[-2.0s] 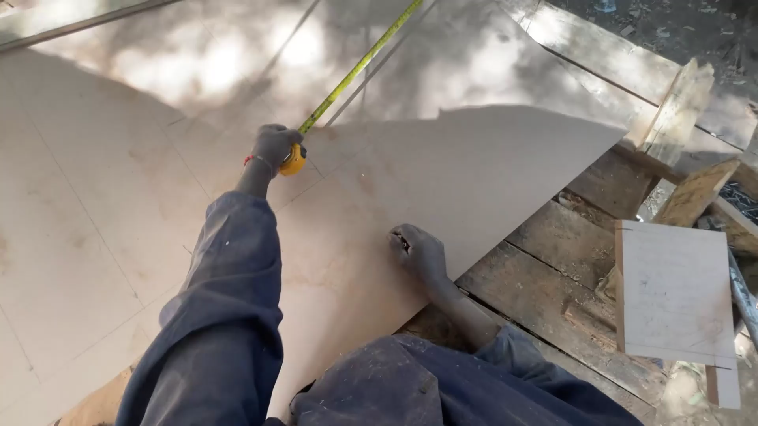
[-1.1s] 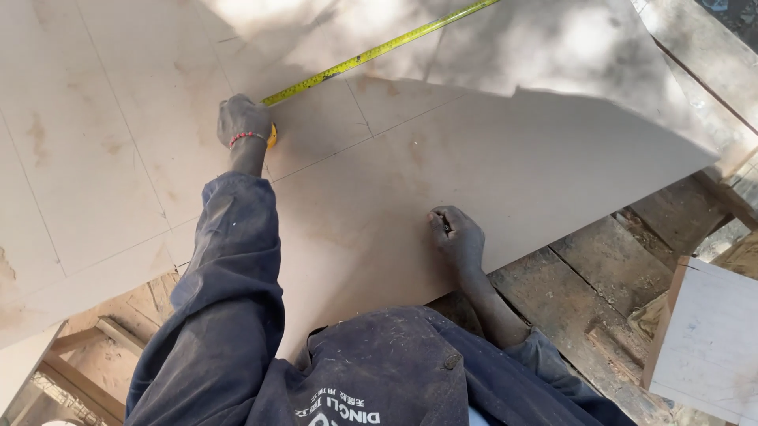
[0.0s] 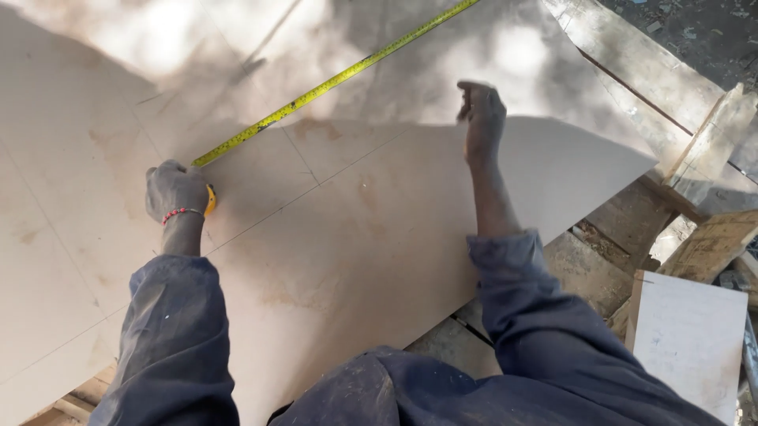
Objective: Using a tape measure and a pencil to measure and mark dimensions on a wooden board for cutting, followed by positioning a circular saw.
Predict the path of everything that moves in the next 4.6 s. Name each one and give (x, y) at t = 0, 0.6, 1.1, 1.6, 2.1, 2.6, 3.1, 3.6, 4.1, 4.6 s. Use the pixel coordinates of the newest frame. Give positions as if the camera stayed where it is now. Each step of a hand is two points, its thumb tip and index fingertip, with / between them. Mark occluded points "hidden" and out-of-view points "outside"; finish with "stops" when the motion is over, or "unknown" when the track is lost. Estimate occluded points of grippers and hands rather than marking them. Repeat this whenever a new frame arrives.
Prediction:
yellow tape measure: (208, 196) (200, 202) (209, 203) (256, 128) (257, 124) (255, 125) (254, 126) (249, 126) stops
short pencil: (412, 166) (421, 41) (424, 42) (431, 33) outside outside outside (386, 38) (374, 50) (374, 51)
left hand: (195, 174)/(189, 178) (183, 175)/(185, 186) (205, 168)/(197, 184) (235, 145)/(239, 144) (234, 146)/(244, 136) (231, 147)/(241, 140) (232, 140)/(238, 139) (232, 144)/(241, 140) (231, 143)/(242, 134) (231, 135)/(241, 134)
right hand: (476, 87)/(460, 82) (408, 40)/(398, 30) (420, 43)/(406, 32) (416, 33)/(406, 28) outside (461, 9)/(453, 9) (459, 9)/(454, 8) (383, 43)/(374, 44) (373, 51)/(365, 55) (374, 53)/(365, 56)

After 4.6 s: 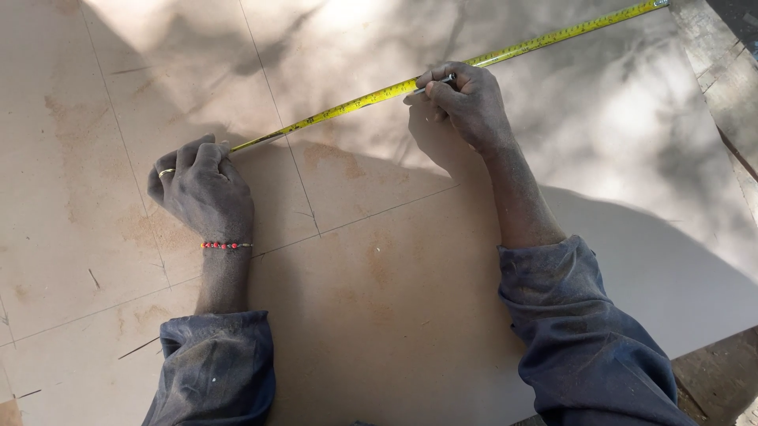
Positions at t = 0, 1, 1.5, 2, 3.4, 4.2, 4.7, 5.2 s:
yellow tape measure: (237, 149) (244, 139) (240, 139) (263, 136) (271, 134) stops
short pencil: (434, 85) (477, 60) (489, 53) (438, 75) (432, 80) stops
left hand: (216, 155)/(231, 155) (233, 143)/(234, 144) (229, 141)/(227, 141) (246, 133)/(249, 140) (253, 138)/(258, 136) stops
right hand: (433, 87)/(420, 89) (472, 63)/(465, 65) (490, 51)/(482, 53) (431, 83)/(413, 68) (429, 90)/(408, 74) (432, 94)/(406, 79) stops

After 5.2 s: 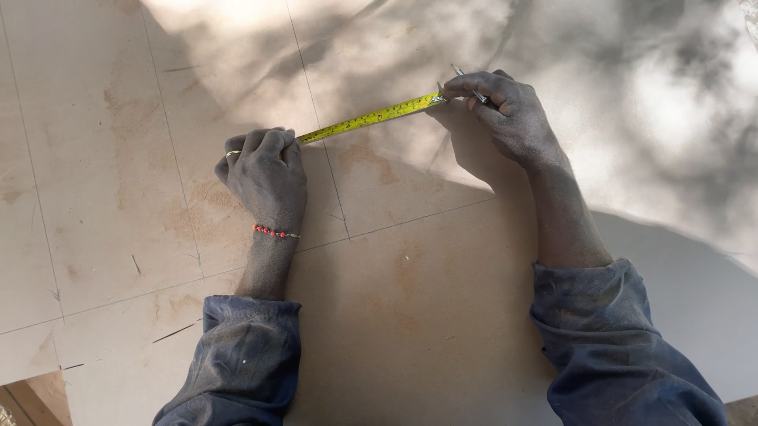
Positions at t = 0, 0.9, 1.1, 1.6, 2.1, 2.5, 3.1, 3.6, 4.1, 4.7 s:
short pencil: (473, 89) (474, 90) (472, 88) (472, 88) (473, 88) (475, 90) (474, 90) (505, 164) (517, 380) (524, 382)
right hand: (476, 103)/(446, 89) (474, 103)/(446, 85) (472, 103)/(446, 86) (472, 102)/(446, 83) (475, 105)/(449, 84) (469, 96)/(451, 84) (475, 105)/(449, 87) (481, 165)/(487, 148) (498, 391)/(506, 363) (504, 393)/(512, 363)

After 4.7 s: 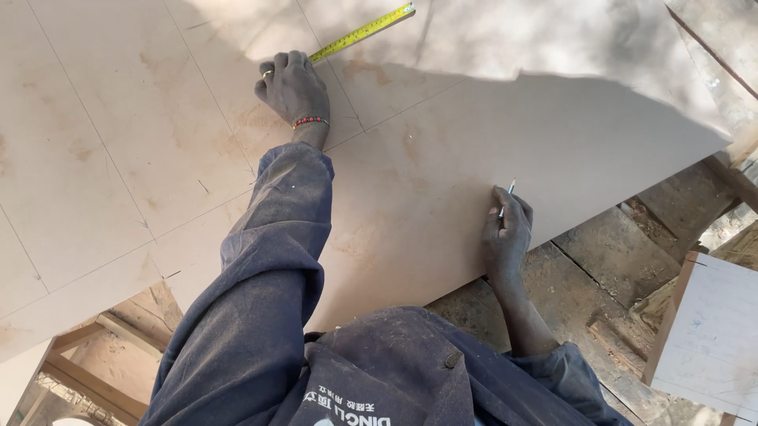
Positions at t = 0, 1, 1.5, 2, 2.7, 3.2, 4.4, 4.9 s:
yellow tape measure: (316, 57) (316, 59) (316, 58) (317, 57) (317, 94) (322, 194) (322, 231) (323, 232)
left hand: (303, 65)/(308, 63) (304, 64)/(308, 63) (306, 64)/(308, 63) (303, 67)/(308, 68) (307, 102)/(302, 103) (317, 198)/(314, 197) (315, 236)/(312, 235) (314, 236)/(312, 237)

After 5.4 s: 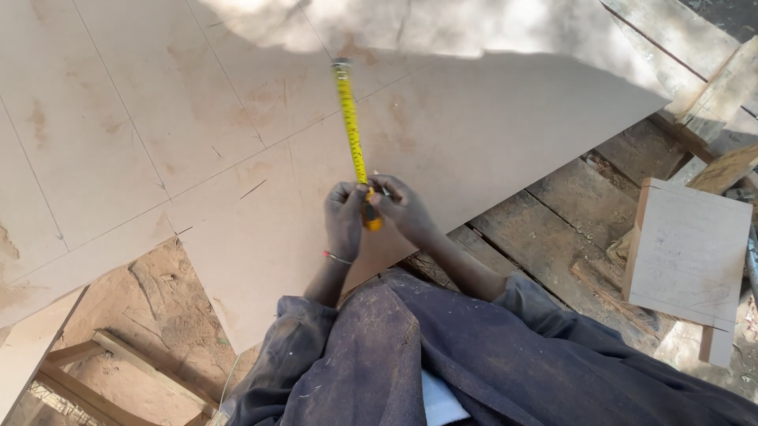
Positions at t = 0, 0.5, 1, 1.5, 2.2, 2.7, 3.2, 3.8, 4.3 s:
yellow tape measure: (371, 213) (424, 258) (488, 129) (449, 178) (402, 240) (381, 239) (327, 247) (289, 273) (383, 235)
left hand: (361, 185)/(361, 191) (289, 175)/(291, 184) (343, 211)/(337, 205) (343, 213)/(339, 206) (341, 213)/(340, 207) (334, 213)/(338, 205) (335, 216)/(325, 198) (328, 220)/(316, 197) (344, 211)/(340, 203)
right hand: (370, 196)/(365, 178) (401, 240)/(402, 246) (489, 106)/(477, 116) (442, 158)/(439, 161) (382, 221)/(386, 228) (358, 222)/(364, 229) (301, 228)/(313, 235) (253, 262)/(266, 268) (368, 206)/(368, 218)

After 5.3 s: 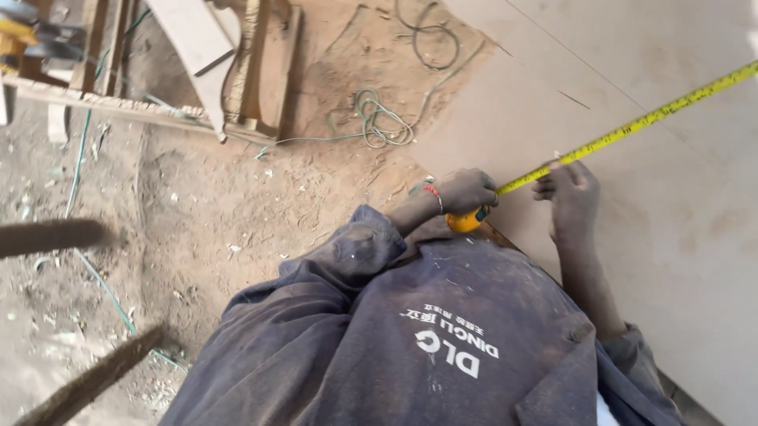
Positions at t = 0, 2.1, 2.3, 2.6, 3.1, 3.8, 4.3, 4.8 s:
yellow tape measure: (468, 218) (322, 112) (330, 112) (330, 100) (307, 56) (399, 72) (428, 86) (439, 90)
short pencil: hidden hidden hidden hidden (555, 129) (564, 133) (538, 149) (533, 147)
left hand: (494, 201)/(496, 203) (322, 89)/(325, 95) (326, 89)/(330, 97) (326, 82)/(328, 90) (307, 38)/(315, 47) (414, 40)/(416, 46) (456, 69)/(456, 78) (469, 76)/(470, 87)

